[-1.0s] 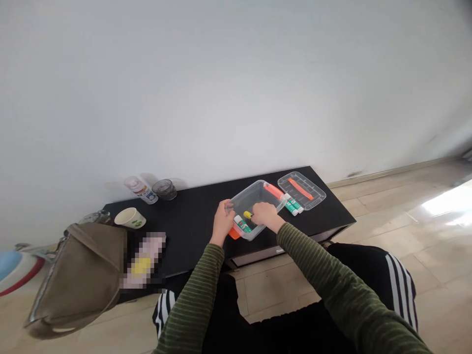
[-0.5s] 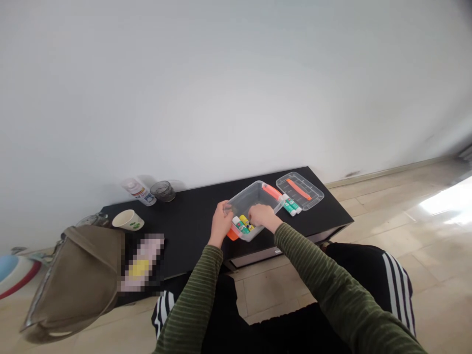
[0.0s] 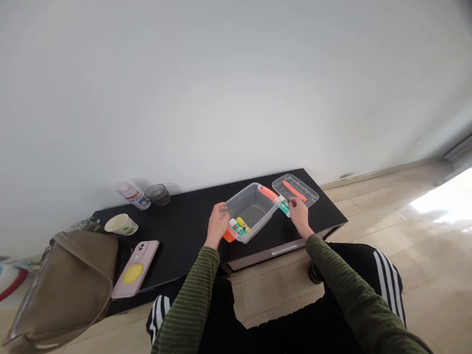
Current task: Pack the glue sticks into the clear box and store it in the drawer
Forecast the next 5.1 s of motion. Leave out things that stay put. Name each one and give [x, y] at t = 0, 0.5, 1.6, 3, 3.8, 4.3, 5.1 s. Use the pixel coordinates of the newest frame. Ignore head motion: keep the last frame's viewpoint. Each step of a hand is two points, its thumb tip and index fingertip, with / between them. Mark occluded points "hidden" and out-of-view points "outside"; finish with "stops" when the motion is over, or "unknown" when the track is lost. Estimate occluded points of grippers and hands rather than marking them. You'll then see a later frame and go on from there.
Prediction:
green and white glue stick: [285, 208] [282, 211] [249, 220] [253, 220] stops
green and white glue stick: [286, 203] [286, 203] [286, 203] [285, 200] [255, 218] [257, 218] [270, 207]
left hand: [227, 215]/[225, 204] [227, 215]/[226, 204] [227, 216]/[226, 205] [227, 216]/[227, 204] [231, 214]/[234, 201] [231, 211]/[234, 199] [235, 202]/[234, 196]
right hand: [290, 203]/[288, 201] [281, 216]/[284, 214] [254, 227]/[255, 218] [287, 205]/[290, 204] [261, 227]/[259, 221] [259, 212]/[261, 213] [298, 204]/[297, 206]

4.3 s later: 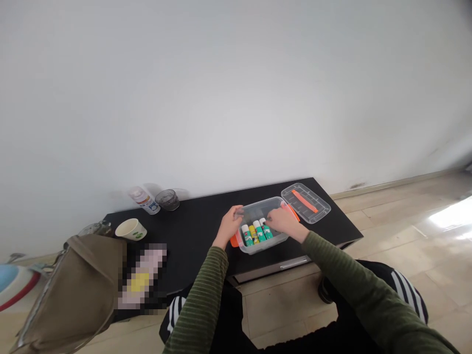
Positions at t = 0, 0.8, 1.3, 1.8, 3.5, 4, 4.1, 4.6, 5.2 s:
clear plastic box with orange latches: [264, 225] [267, 218] [268, 217] [272, 218] [271, 221] stops
clear lid with orange handle: [306, 203] [305, 197] [316, 183] [276, 210] [271, 211] stops
green and white glue stick: [266, 228] [281, 217] [281, 217] [281, 217] [282, 220] [282, 220] [282, 220] [282, 220] [285, 224]
left hand: [239, 219]/[243, 207] [244, 210]/[243, 204] [238, 209]/[240, 213] [242, 208]/[246, 211] [250, 220]/[250, 216] [248, 221]/[246, 216] [247, 221]/[245, 216] [246, 221]/[241, 212] [247, 221]/[244, 216]
right hand: [268, 222]/[270, 223] [309, 214]/[307, 217] [351, 186]/[347, 186] [295, 187]/[292, 188] [290, 206]/[288, 210] [290, 207]/[289, 200] [290, 207]/[289, 200] [290, 208]/[288, 199] [306, 218]/[301, 209]

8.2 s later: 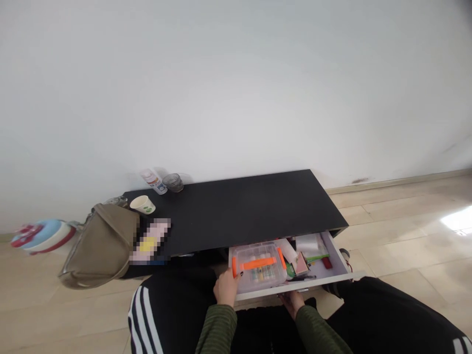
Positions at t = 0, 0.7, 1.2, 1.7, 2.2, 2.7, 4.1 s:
white drawer with handle: [292, 283] [284, 252] [280, 245] [280, 245] [280, 245] [281, 245] [295, 289]
left hand: [238, 274]/[235, 278] [242, 278]/[243, 289] [256, 301]/[255, 305] [237, 253]/[241, 229] [215, 254]/[207, 238] [187, 273]/[177, 257] [184, 276]/[179, 275]
right hand: [282, 279]/[284, 280] [276, 255]/[281, 253] [265, 268]/[268, 266] [309, 245]/[301, 214] [281, 246]/[280, 245] [278, 245]/[283, 247] [278, 267]/[280, 263]

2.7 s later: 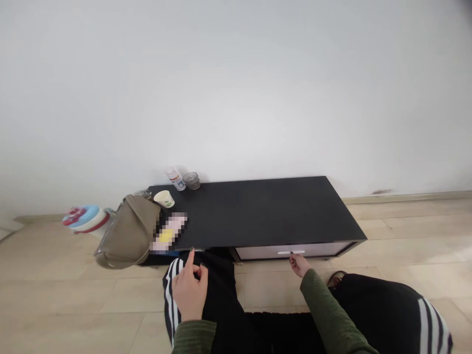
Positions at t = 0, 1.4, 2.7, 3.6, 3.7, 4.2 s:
clear plastic box with orange latches: hidden [273, 276] [282, 215] [280, 213] stops
clear lid with orange handle: hidden [271, 271] [282, 205] stops
white drawer with handle: [291, 252] [306, 299] [306, 299] [290, 252] stops
left hand: [201, 267]/[193, 250] [198, 269]/[194, 268] [248, 204]/[249, 209] [267, 256]/[270, 255] [267, 256]/[271, 253] [243, 210]/[243, 219]
right hand: [289, 251]/[294, 254] [288, 274]/[291, 270] [302, 206]/[306, 207] [305, 204]/[306, 201] stops

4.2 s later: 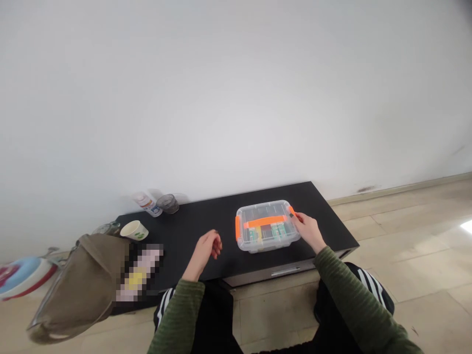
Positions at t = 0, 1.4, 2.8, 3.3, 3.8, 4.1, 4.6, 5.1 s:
clear plastic box with orange latches: [267, 229] [266, 229] [242, 218] stops
clear lid with orange handle: [266, 222] [266, 223] [312, 216] stops
yellow glue stick: [259, 234] [258, 236] [243, 224] [233, 226] stops
green and white glue stick: [253, 235] [252, 238] [234, 230] stops
green and white glue stick: [275, 231] [275, 233] [251, 218] [250, 220] [244, 213] [241, 209] [263, 249] [273, 249]
green and white glue stick: [282, 230] [282, 232] [255, 215] [251, 210] [247, 205] [244, 203] [261, 239] [271, 239]
left hand: [224, 237]/[225, 246] [236, 225]/[240, 228] [216, 224]/[217, 223] [237, 232]/[242, 231] [240, 233]/[240, 239] [233, 229]/[237, 225] [256, 241]/[257, 237] [261, 238]/[262, 240]
right hand: [292, 217]/[290, 217] [290, 218]/[287, 210] [330, 238]/[322, 236] [252, 214]/[251, 213] unknown

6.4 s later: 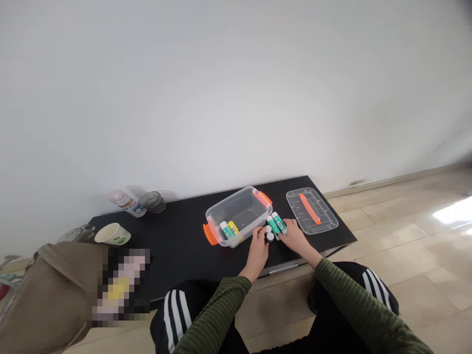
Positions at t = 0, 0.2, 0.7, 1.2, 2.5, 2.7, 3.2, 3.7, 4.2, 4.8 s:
yellow glue stick: [234, 228] [234, 228] [228, 217] [223, 208] [297, 214] [292, 214] [287, 216] [292, 214] stops
green and white glue stick: [227, 230] [227, 230] [226, 229] [226, 215] [292, 219] [288, 220] [284, 221] [285, 223] stops
yellow glue cap: hidden hidden hidden hidden [266, 241] [263, 241] [266, 232] stops
right hand: [281, 233]/[282, 221] [277, 222]/[273, 214] [229, 239]/[231, 232] [235, 225]/[234, 210] [293, 226]/[295, 217] [290, 225]/[292, 214] [289, 226]/[287, 214] [285, 230]/[278, 228] [296, 231]/[301, 263] [289, 220]/[291, 240]

